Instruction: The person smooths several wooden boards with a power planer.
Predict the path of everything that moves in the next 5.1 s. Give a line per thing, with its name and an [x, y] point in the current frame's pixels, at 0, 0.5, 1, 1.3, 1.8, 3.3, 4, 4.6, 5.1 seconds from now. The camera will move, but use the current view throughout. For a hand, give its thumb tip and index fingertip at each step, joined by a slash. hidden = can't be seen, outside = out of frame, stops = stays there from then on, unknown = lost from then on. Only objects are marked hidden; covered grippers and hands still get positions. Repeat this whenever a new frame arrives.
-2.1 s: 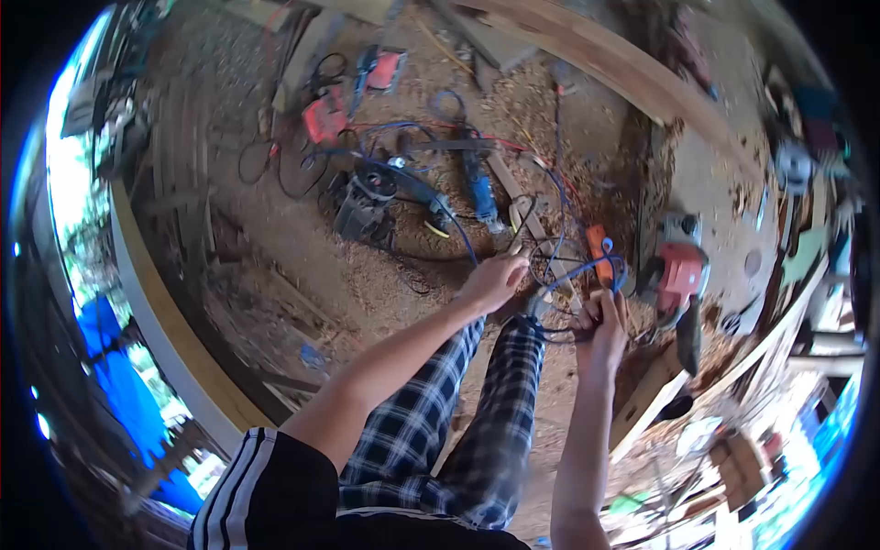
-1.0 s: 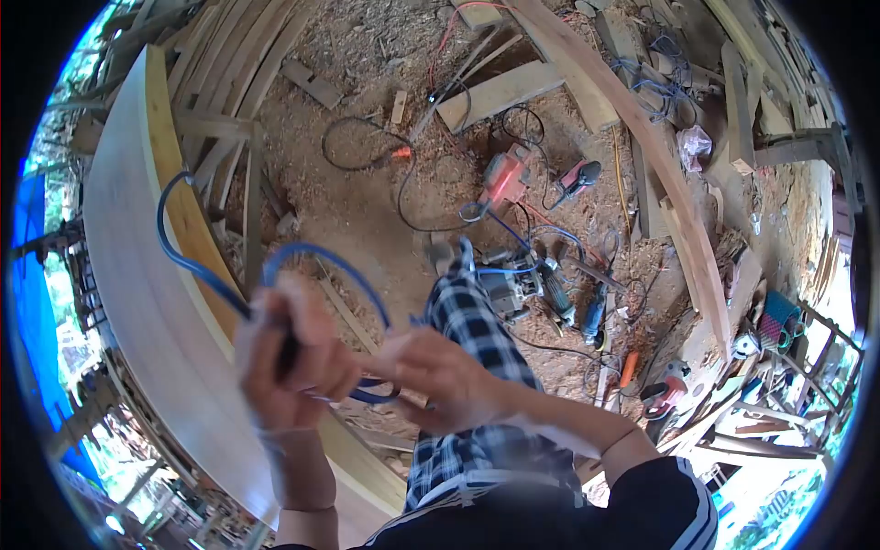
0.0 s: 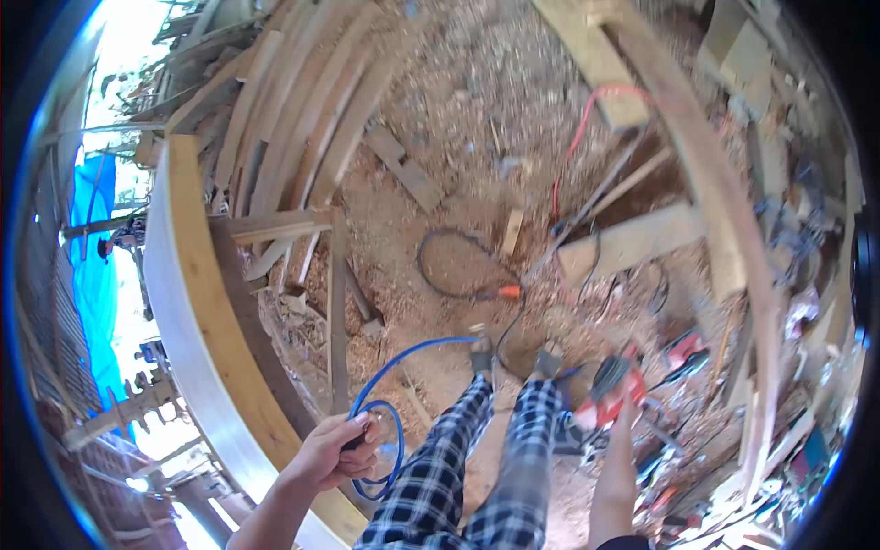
red power planer: [610, 389] [665, 438] [625, 104] outside outside outside outside outside outside
blue power cord: [371, 412] [45, 225] hidden outside outside outside outside stops
pale curved wooden board: hidden [276, 30] [276, 30] [276, 30] [276, 30] [276, 30] [276, 30] [290, 17] outside
left hand: [357, 410]/[366, 440] [51, 214]/[47, 217] unknown
right hand: [626, 389]/[632, 390] [691, 424]/[688, 428] [676, 95]/[679, 102] outside outside outside outside outside outside

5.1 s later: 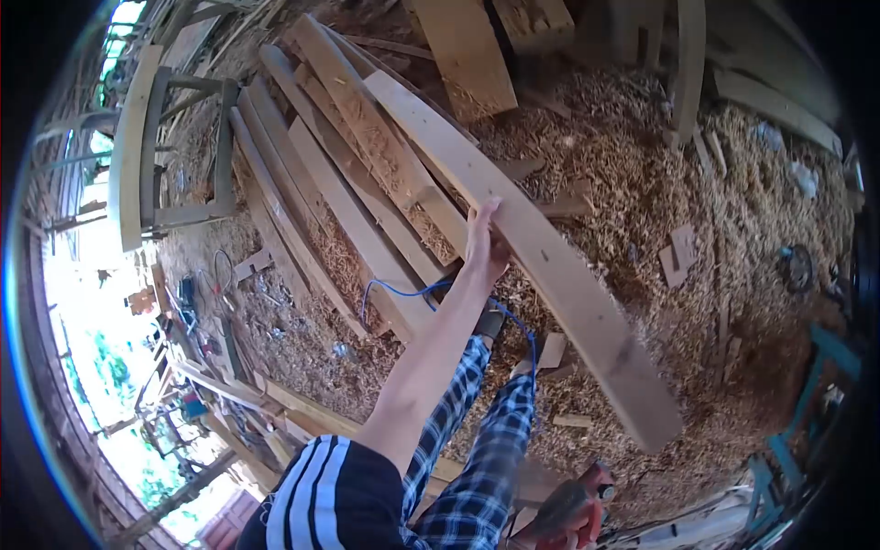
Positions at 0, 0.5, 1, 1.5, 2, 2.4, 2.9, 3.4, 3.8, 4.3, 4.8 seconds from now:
red power planer: [571, 511] [592, 481] [615, 443] [602, 376] [579, 366] [581, 350] [583, 349] [579, 302] [560, 286] [549, 305] [521, 352]
pale curved wooden board: [516, 231] [480, 325] [476, 377] [456, 361] [485, 326] [467, 314] [452, 302] [391, 225] [383, 169] [379, 172] [378, 175]
left hand: [494, 200]/[498, 200] [447, 295]/[469, 287] [440, 330]/[469, 316] [457, 344]/[476, 342] [484, 336]/[506, 344] [479, 326]/[503, 325] [463, 344]/[500, 347] [336, 187]/[364, 184] [326, 126]/[320, 142] [424, 216]/[379, 212] [428, 280]/[419, 278]
right hand: [567, 482]/[572, 476] [598, 517]/[609, 506] [602, 452]/[611, 443] [596, 393]/[601, 384] [577, 385]/[581, 382] [577, 368]/[580, 367] [579, 371]/[586, 372] [582, 311]/[587, 312] [562, 300]/[567, 301] [548, 322]/[555, 321] [512, 387]/[523, 384]

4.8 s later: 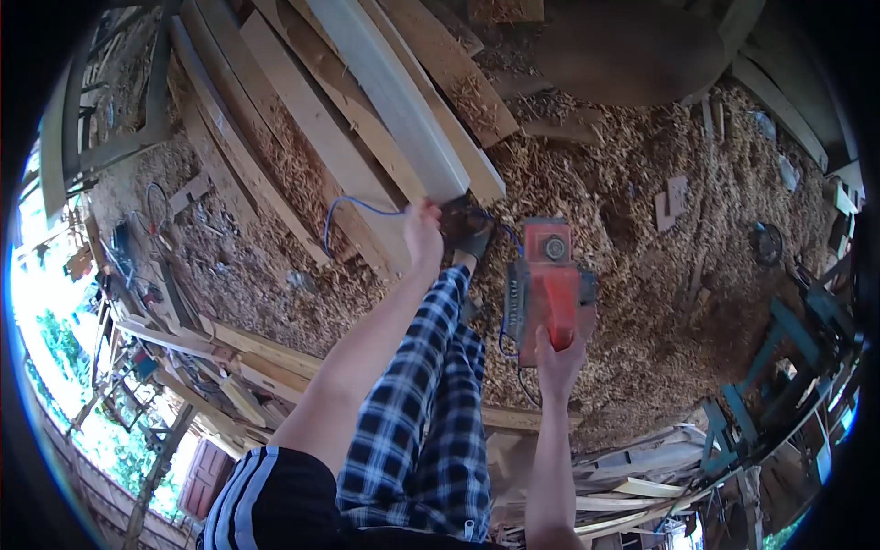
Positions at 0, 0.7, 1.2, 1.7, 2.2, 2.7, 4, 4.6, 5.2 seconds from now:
red power planer: [551, 291] [469, 455] [484, 326] [444, 302] [449, 289] [407, 170] outside [321, 38] [410, 153]
blue power cord: [392, 212] [466, 312] [160, 283] [316, 183] [400, 316] [219, 340] [187, 128] [190, 158] [240, 215]
left hand: [429, 199]/[410, 196] [484, 419]/[461, 420] [162, 335]/[156, 335] [317, 172]/[307, 153] [362, 358]/[345, 359] [231, 339]/[243, 360] [204, 140]/[204, 156] [220, 168]/[221, 185] [272, 214]/[277, 233]
right hand: [544, 331]/[552, 327] [486, 505]/[504, 491] [500, 360]/[507, 367] [448, 345]/[458, 346] [448, 332]/[461, 329] [409, 191]/[422, 184] outside [326, 53]/[340, 43] [417, 189]/[433, 191]

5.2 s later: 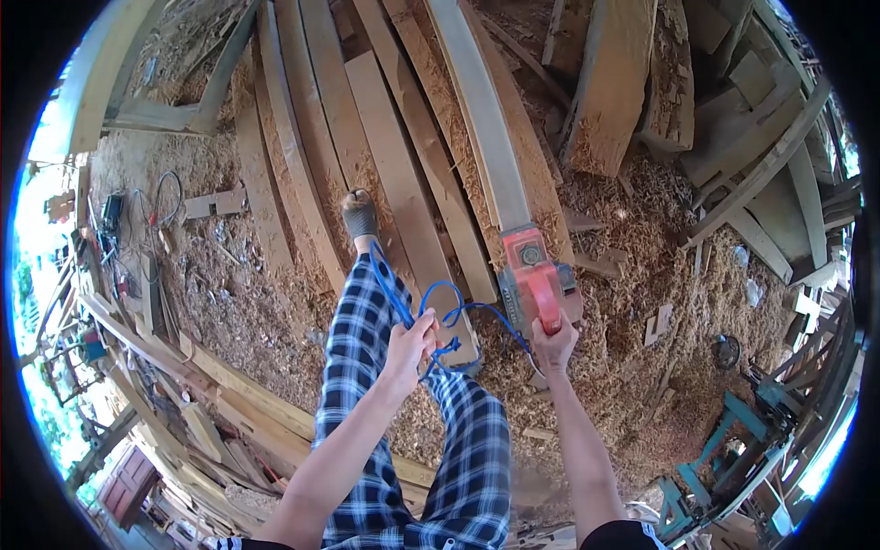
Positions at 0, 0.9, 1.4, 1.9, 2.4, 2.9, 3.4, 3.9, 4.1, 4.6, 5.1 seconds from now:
red power planer: [536, 286] outside outside [494, 134] [538, 301] [509, 148] [442, 3] [444, 1] [468, 47] [525, 268] [518, 233]
blue power cord: [429, 313] [328, 63] [334, 80] [387, 203] [449, 335] [433, 219] [378, 127] [360, 128] [361, 161] [440, 309] [431, 299]
left hand: [428, 310]/[432, 330] [342, 64]/[343, 74] [345, 77]/[348, 89] [391, 200]/[395, 215] [455, 335]/[460, 348] [453, 229]/[462, 242] [398, 131]/[409, 141] [375, 127]/[383, 135] [376, 158]/[386, 168] [452, 318]/[457, 328] [451, 318]/[457, 326]
right hand: [539, 316]/[547, 319] outside outside [500, 149]/[511, 146] [538, 334]/[544, 333] [517, 167]/[526, 165] outside outside [473, 40]/[484, 46] [528, 297]/[538, 291] [522, 262]/[529, 260]

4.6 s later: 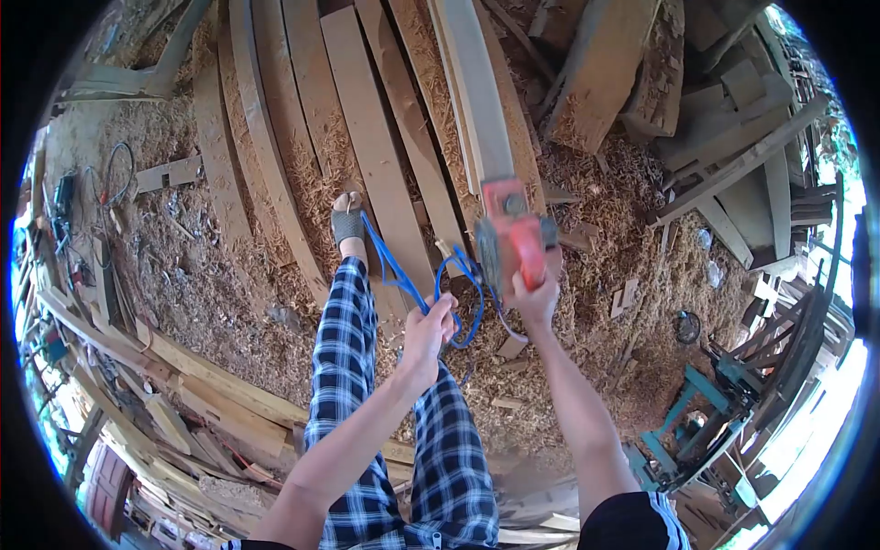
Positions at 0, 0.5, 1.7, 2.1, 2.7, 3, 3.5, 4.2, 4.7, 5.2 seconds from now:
red power planer: [514, 241] [510, 207] outside [500, 126] [518, 265] [506, 141] outside outside [507, 221] [528, 357]
blue power cord: [433, 286] [426, 281] [388, 111] [394, 210] [440, 320] [437, 237] [392, 55] [385, 113] [432, 284] [453, 397]
left hand: [447, 295]/[453, 306] [445, 295]/[452, 303] [383, 84]/[398, 90] [401, 199]/[410, 207] [459, 326]/[461, 334] [457, 237]/[460, 246] [391, 23]/[403, 27] [380, 75]/[387, 80] [451, 295]/[454, 302] [482, 423]/[477, 433]
right hand: [518, 271]/[526, 265] [513, 235]/[519, 233] outside [503, 131]/[513, 130] [520, 298]/[527, 295] [512, 160]/[518, 161] outside outside [514, 243]/[520, 235] [529, 378]/[535, 365]

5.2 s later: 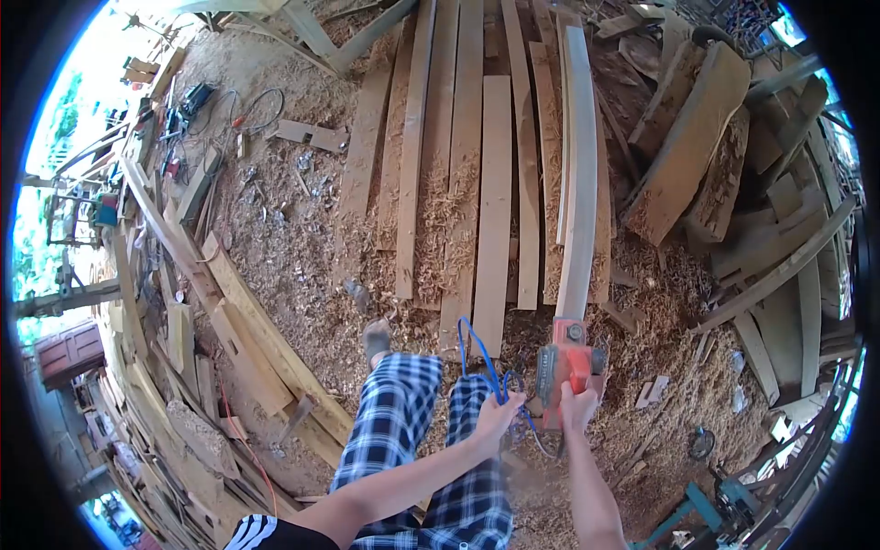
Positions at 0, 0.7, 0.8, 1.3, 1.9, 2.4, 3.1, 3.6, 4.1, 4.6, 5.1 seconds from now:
red power planer: [569, 371] [375, 251] [355, 241] [349, 207] [356, 220] stops
blue power cord: [498, 382] [356, 260] [338, 250] [309, 238] stops
curved wooden board with dark holes: [495, 213] [495, 213] [495, 213] [495, 213] [495, 213] [466, 233] [499, 243] [504, 191] [513, 184] [525, 178] [536, 182]
left hand: [523, 394]/[516, 401] [357, 255]/[360, 258] [341, 238]/[342, 242] [298, 227]/[297, 230] [302, 246]/[291, 227] [446, 278]/[453, 280] [522, 193]/[520, 207] [530, 162]/[524, 173] [556, 132]/[547, 133] [544, 158]/[543, 151] [538, 257]/[529, 242]
right hand: [568, 381]/[574, 376] [364, 270]/[370, 265] [344, 251]/[351, 245] [335, 226]/[344, 222] [466, 327]/[502, 318] [461, 348]/[496, 326] [541, 371]/[561, 344] [531, 308]/[561, 278] [532, 256]/[561, 233] [526, 279]/[544, 260] [555, 302]/[569, 286]

